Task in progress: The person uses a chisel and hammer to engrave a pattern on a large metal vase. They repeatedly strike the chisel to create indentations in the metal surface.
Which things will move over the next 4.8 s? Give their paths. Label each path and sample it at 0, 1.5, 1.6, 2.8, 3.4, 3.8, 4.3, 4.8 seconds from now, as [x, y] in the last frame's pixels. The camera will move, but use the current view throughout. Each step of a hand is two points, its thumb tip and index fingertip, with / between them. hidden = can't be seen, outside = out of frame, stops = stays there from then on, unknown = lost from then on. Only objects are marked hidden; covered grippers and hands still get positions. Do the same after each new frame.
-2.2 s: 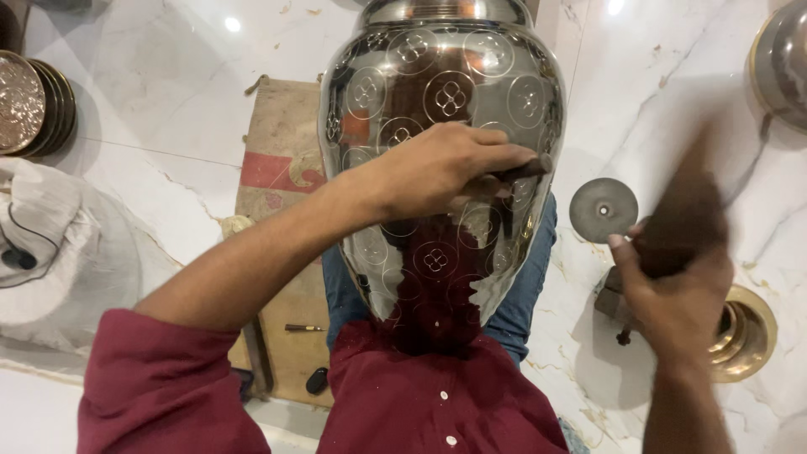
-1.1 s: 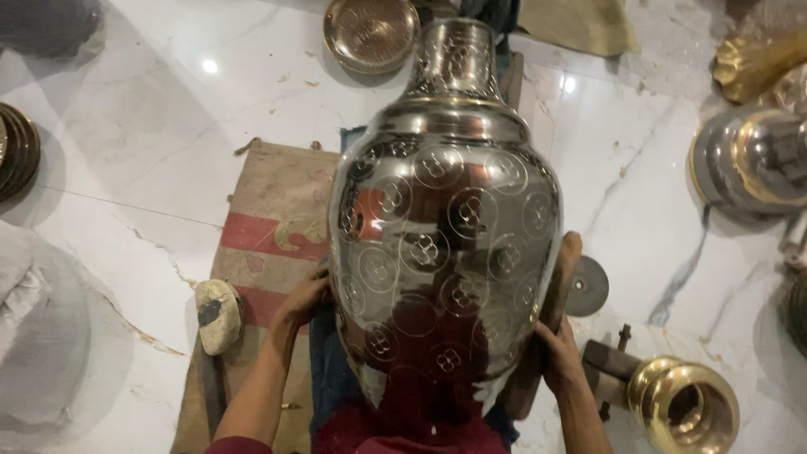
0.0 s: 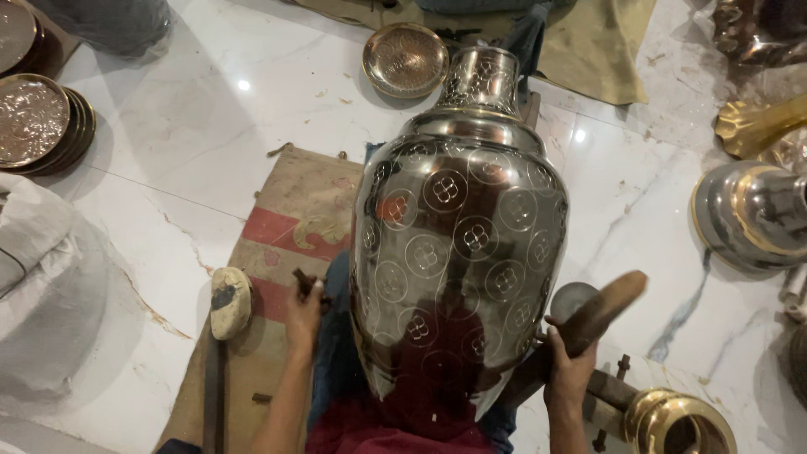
small metal chisel: [309, 286] [482, 268] [444, 273] [527, 279] [522, 281] [488, 262] [431, 274] [426, 272]
wooden mallet stick: [574, 338] [625, 305] [574, 275] [562, 359] [605, 335] [623, 280] [548, 260] [604, 252]
left hand: [324, 268]/[323, 263] [493, 287]/[506, 260] [472, 283]/[460, 260] [504, 302]/[543, 277] [504, 303]/[539, 276] [486, 282]/[503, 252] [454, 276]/[442, 266] [450, 273]/[430, 263]
right hand: [552, 319]/[572, 306] [656, 380]/[636, 300] [641, 358]/[592, 270] [554, 410]/[594, 353] [595, 378]/[637, 335] [641, 350]/[663, 280] [599, 306]/[524, 238] [642, 282]/[549, 221]

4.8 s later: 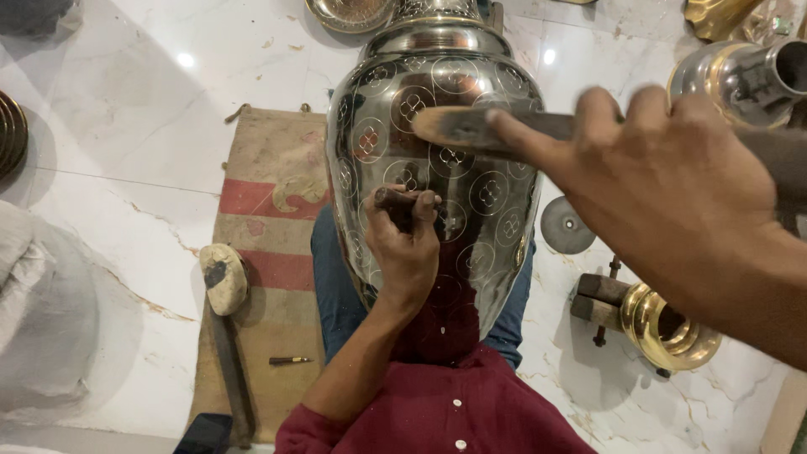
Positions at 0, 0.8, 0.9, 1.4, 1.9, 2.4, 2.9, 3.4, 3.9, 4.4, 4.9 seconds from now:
small metal chisel: [403, 199] [437, 182] [448, 179] [519, 209] [499, 189] [501, 213] [461, 201] [409, 249] [417, 213] [428, 203] [492, 211]
wooden mallet stick: [580, 136] [569, 145] [587, 129] [677, 249] [613, 247] [627, 239] [580, 211] [425, 208] [546, 157] [555, 166] [672, 221]
left hand: [428, 195]/[406, 190] [462, 191]/[448, 173] [465, 195]/[460, 164] [503, 229]/[531, 199] [492, 216]/[517, 172] [483, 233]/[519, 196] [467, 220]/[470, 191] [432, 231]/[411, 213] [443, 214]/[421, 197] [451, 215]/[439, 187] [483, 235]/[503, 201]
right hand: [621, 159]/[520, 115] [636, 169]/[562, 124] [644, 198]/[606, 103] [611, 278]/[687, 245] [580, 300]/[637, 240] [605, 285]/[654, 226] [641, 266]/[607, 197] [556, 233]/[451, 185] [598, 181]/[530, 124] [616, 209]/[568, 171] [601, 261]/[632, 225]

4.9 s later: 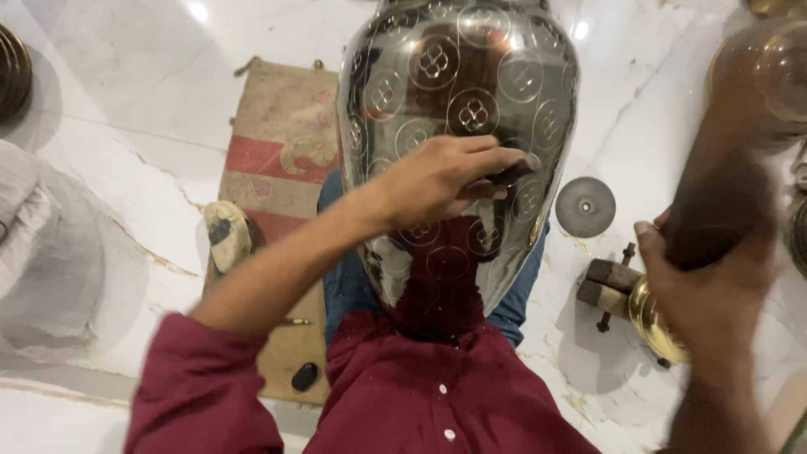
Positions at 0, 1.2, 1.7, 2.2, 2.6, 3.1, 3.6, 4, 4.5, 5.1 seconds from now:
small metal chisel: [514, 170] [535, 170] [520, 154] [442, 147] [421, 199] [441, 165] [450, 179] [473, 143] [538, 158] [552, 207]
wooden mallet stick: [721, 189] [600, 244] [691, 210] [592, 114] [489, 140] [623, 111] [496, 126] [614, 72] [743, 204] [657, 295]
left hand: [501, 197]/[527, 159] [509, 193]/[561, 161] [499, 181]/[539, 142] [465, 162]/[453, 134] [449, 184]/[421, 163] [469, 168]/[436, 148] [481, 166]/[462, 144] [499, 159]/[494, 130] [522, 187]/[553, 148] [522, 214]/[568, 203]
right hand: [631, 232]/[673, 191] [584, 279]/[635, 225] [628, 237]/[683, 199] [654, 139]/[578, 80] [577, 168]/[452, 127] [687, 145]/[595, 94] [660, 129]/[527, 66] [705, 130]/[621, 59] [666, 240]/[705, 212] [596, 280]/[671, 271]

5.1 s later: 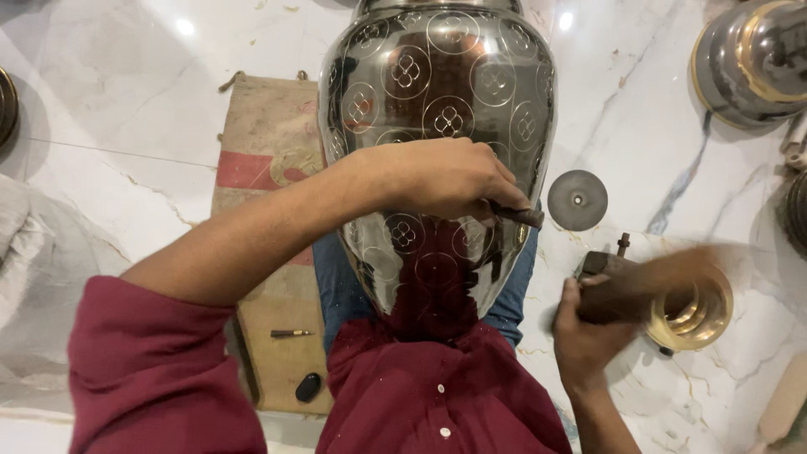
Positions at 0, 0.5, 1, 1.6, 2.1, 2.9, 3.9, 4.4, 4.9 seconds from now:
large engraved metal vase: [436, 126] [436, 126] [443, 135] [437, 116] [431, 140] [460, 159] [428, 174] stops
small metal chisel: [517, 213] [253, 168] hidden hidden hidden [347, 231] [320, 251] [327, 260] [305, 270]
wooden mallet stick: [630, 290] [559, 272] [537, 281] [528, 285] stops
left hand: [489, 221]/[532, 209] [264, 155]/[257, 136] [310, 204]/[328, 204] [305, 205]/[320, 206] [323, 225]/[338, 247] [367, 238]/[365, 192] [356, 238]/[347, 194] [361, 252]/[355, 203] [309, 238]/[315, 234]
right hand: [569, 280]/[635, 268] [533, 264]/[569, 249] [547, 237]/[575, 224] [500, 224]/[505, 197] [461, 307]/[505, 231] [592, 248]/[616, 239] [501, 253]/[523, 222] [501, 263]/[526, 226] [527, 254]/[543, 229]

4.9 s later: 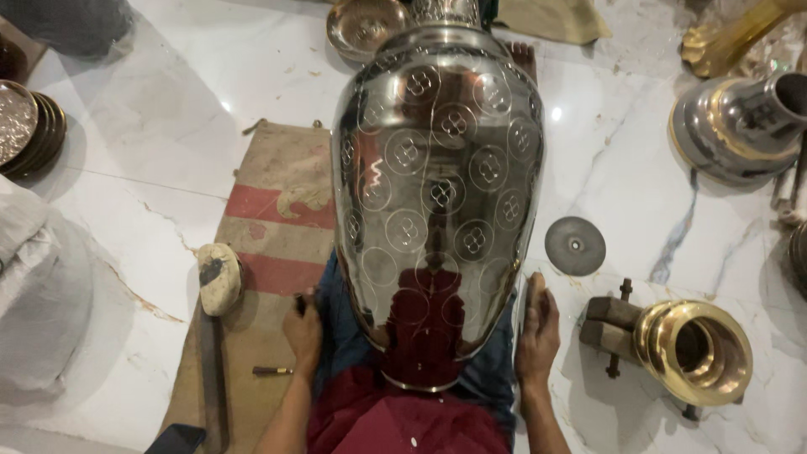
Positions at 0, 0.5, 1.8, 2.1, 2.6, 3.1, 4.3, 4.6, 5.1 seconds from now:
small metal chisel: [303, 304] [287, 300] [483, 249] [477, 250] [405, 273] [421, 274] [337, 190] stops
wooden mallet stick: [532, 340] [533, 345] [584, 292] [599, 270] [529, 259] [581, 280] [517, 334] [514, 332] [531, 344]
left hand: [311, 269]/[317, 270] [301, 265]/[306, 271] [470, 268]/[504, 240] [461, 268]/[491, 241] [429, 258]/[421, 239] [439, 257]/[438, 247] [351, 189]/[336, 176] [352, 189]/[339, 174] [359, 195]/[344, 178]
right hand: [529, 297]/[545, 275] [520, 323]/[532, 318] [578, 341]/[599, 300] [593, 321]/[623, 263] [546, 286]/[479, 225] [575, 304]/[519, 256] [481, 334]/[499, 313] [481, 335]/[500, 308] [500, 352]/[527, 324]

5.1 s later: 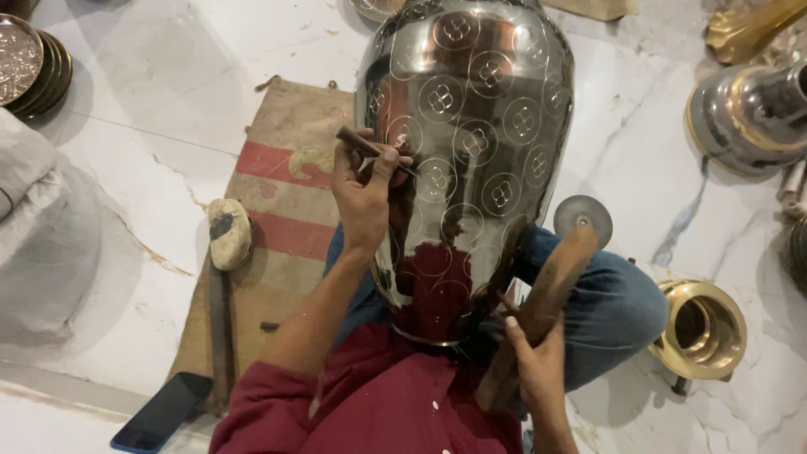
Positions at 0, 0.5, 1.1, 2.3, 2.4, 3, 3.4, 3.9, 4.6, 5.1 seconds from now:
small metal chisel: [372, 149] [456, 181] [424, 215] [527, 221] [527, 222] [510, 197] [439, 198] [423, 215] [421, 223] [467, 186]
wooden mallet stick: [536, 318] [573, 284] [524, 185] [560, 294] [589, 286] [652, 246] [564, 174] [540, 195] [512, 185] [612, 181]
left hand: [390, 152]/[375, 135] [478, 203]/[471, 160] [451, 221]/[431, 204] [498, 235]/[549, 211] [498, 235]/[550, 213] [494, 219]/[523, 184] [463, 209]/[453, 190] [455, 218]/[433, 206] [449, 210]/[436, 199] [483, 205]/[482, 177]
right hand: [512, 320]/[538, 296] [568, 324]/[606, 269] [594, 231]/[537, 169] [565, 328]/[591, 276] [575, 319]/[606, 291] [624, 278]/[680, 236] [576, 192]/[581, 174] [580, 217]/[517, 166] [560, 204]/[489, 158] [615, 219]/[584, 174]

